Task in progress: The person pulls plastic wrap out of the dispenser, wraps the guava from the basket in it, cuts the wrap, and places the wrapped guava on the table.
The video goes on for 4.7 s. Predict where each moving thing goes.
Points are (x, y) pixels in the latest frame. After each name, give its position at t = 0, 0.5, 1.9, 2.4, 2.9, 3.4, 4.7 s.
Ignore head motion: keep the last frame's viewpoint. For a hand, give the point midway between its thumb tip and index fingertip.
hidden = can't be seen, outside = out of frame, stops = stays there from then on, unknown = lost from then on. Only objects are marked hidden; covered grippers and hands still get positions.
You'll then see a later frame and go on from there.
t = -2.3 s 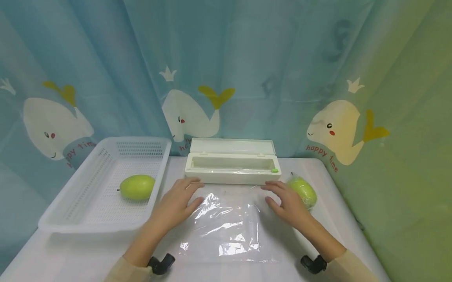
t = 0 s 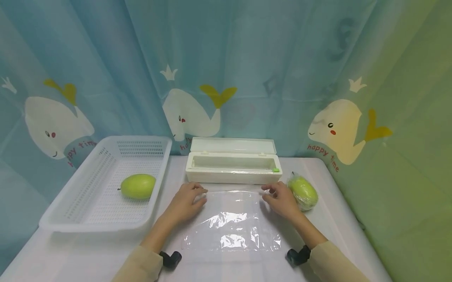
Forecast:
green guava: (138, 186) (138, 186) (132, 191) (126, 198) (124, 188) (167, 196) (232, 208)
left hand: (206, 197) (183, 199) (129, 193) (124, 201) (122, 191) (166, 199) (227, 210)
right hand: (263, 193) (221, 191) (134, 199) (133, 196) (131, 188) (174, 197) (238, 211)

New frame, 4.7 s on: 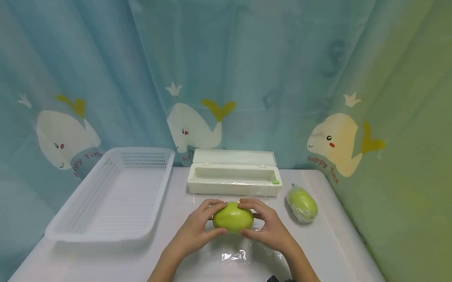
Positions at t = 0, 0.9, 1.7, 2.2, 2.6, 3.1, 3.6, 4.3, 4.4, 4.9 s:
left hand: (227, 219) (228, 223) (228, 222) (228, 221) (228, 222) (214, 232) (191, 271) (189, 263) (189, 264) (200, 256)
right hand: (239, 221) (239, 225) (241, 222) (240, 223) (239, 224) (257, 229) (273, 271) (273, 263) (273, 261) (270, 245)

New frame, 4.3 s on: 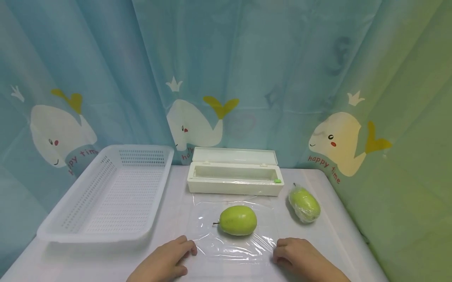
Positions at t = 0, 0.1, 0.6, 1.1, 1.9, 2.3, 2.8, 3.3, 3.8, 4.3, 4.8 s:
clear plastic wrap: (234, 234) (234, 234) (235, 233) (235, 223) (233, 218) (236, 219) (239, 217) (246, 214) (238, 217) (236, 216) (233, 216)
left hand: (189, 265) (189, 266) (200, 257) (194, 253) (210, 229) (243, 222) (244, 216) (245, 216) (242, 214) (236, 223) (223, 236)
right hand: (276, 265) (276, 263) (273, 246) (272, 230) (265, 217) (264, 213) (258, 207) (261, 195) (241, 212) (233, 213) (236, 215)

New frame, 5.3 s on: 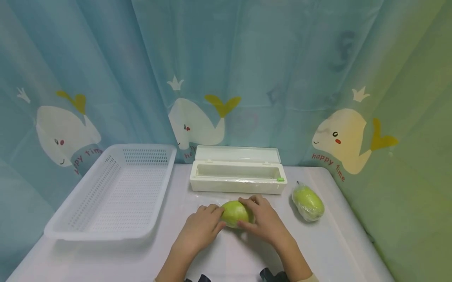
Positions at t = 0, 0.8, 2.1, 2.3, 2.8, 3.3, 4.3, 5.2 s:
clear plastic wrap: (235, 213) (235, 213) (235, 215) (236, 216) (236, 216) (236, 215) (238, 208) (238, 204)
left hand: (225, 217) (228, 215) (234, 212) (233, 213) (238, 217) (234, 211) (235, 213) (232, 209)
right hand: (239, 213) (237, 212) (237, 217) (237, 218) (238, 214) (247, 220) (243, 213) (244, 208)

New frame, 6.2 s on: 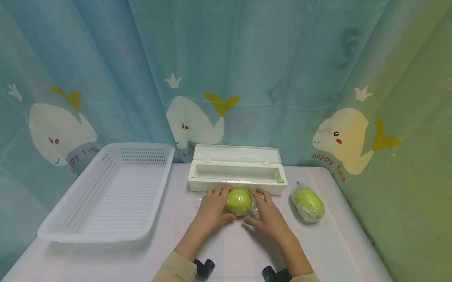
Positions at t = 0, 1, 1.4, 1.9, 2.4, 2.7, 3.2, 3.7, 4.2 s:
left hand: (233, 203) (233, 199) (233, 198) (233, 197) (232, 197) (232, 197) (232, 196) (220, 195) (196, 183)
right hand: (245, 205) (241, 201) (236, 199) (239, 199) (241, 199) (242, 199) (244, 199) (246, 203) (256, 192)

